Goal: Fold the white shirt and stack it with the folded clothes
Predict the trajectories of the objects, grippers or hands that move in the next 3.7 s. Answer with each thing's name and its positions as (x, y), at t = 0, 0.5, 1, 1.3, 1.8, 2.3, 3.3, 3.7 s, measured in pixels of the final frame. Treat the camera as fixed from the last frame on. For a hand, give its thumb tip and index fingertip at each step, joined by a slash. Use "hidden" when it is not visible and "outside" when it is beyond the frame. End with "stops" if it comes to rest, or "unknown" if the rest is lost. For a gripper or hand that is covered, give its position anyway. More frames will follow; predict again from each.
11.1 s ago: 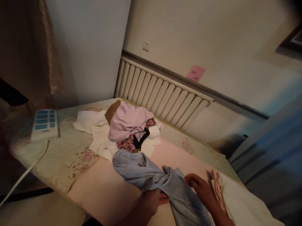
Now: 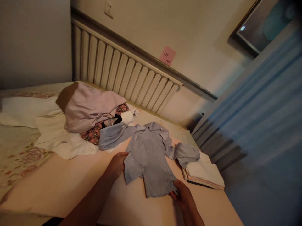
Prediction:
left hand: (131, 156)/(131, 155) (136, 164)/(136, 158) (134, 168)/(138, 163) (133, 174)/(140, 169) (126, 159)/(128, 159) (121, 155)/(124, 153) (113, 170)/(113, 164) (114, 174)/(116, 167)
right hand: (172, 181)/(173, 180) (171, 186)/(171, 184) (170, 186)/(171, 187) (170, 186)/(170, 186) (170, 187)/(170, 186) (172, 186)/(173, 185) (181, 195)/(179, 186) (180, 197)/(176, 191)

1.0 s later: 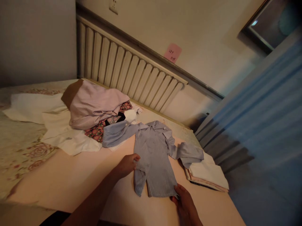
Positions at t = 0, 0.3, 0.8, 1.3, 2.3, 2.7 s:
left hand: (137, 166)/(141, 161) (136, 172)/(143, 167) (129, 157)/(131, 157) (124, 153)/(127, 150) (116, 167)/(116, 162) (117, 171)/(119, 164)
right hand: (173, 185)/(173, 186) (173, 186)/(173, 186) (172, 186)/(172, 185) (175, 186)/(176, 185) (184, 196)/(181, 186) (182, 198)/(179, 191)

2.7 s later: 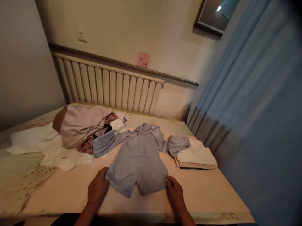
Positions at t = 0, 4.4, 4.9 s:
left hand: (107, 175)/(110, 169) (123, 155)/(124, 151) (122, 154)/(123, 150)

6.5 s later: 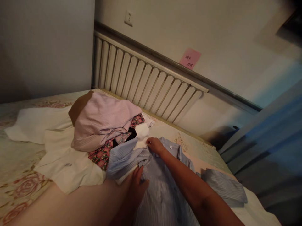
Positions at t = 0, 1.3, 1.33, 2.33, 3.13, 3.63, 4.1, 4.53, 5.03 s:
blue striped shirt: (165, 191) (162, 191) (162, 191) (168, 204) (175, 221) (180, 225) outside outside outside
left hand: (146, 180)/(144, 167) (145, 178)/(144, 168) (145, 178)/(144, 168) (145, 183)/(143, 173) outside/(128, 216) outside outside outside outside
right hand: (150, 144)/(147, 144) (156, 148)/(155, 142) (155, 149)/(155, 143) (189, 211)/(188, 193) outside outside outside outside outside

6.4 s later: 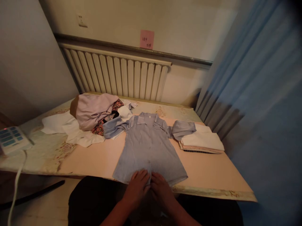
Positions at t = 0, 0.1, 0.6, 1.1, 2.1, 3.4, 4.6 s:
left hand: (148, 185)/(152, 176) (148, 188)/(151, 178) (113, 165)/(114, 168) (121, 167)/(119, 170) (114, 170)/(114, 173) (138, 159)/(139, 149) (134, 175)/(132, 160)
right hand: (150, 189)/(145, 187) (154, 190)/(149, 188) (191, 170)/(188, 172) (184, 169)/(184, 172) (188, 174)/(185, 172) (163, 161)/(161, 153) (164, 161)/(162, 153)

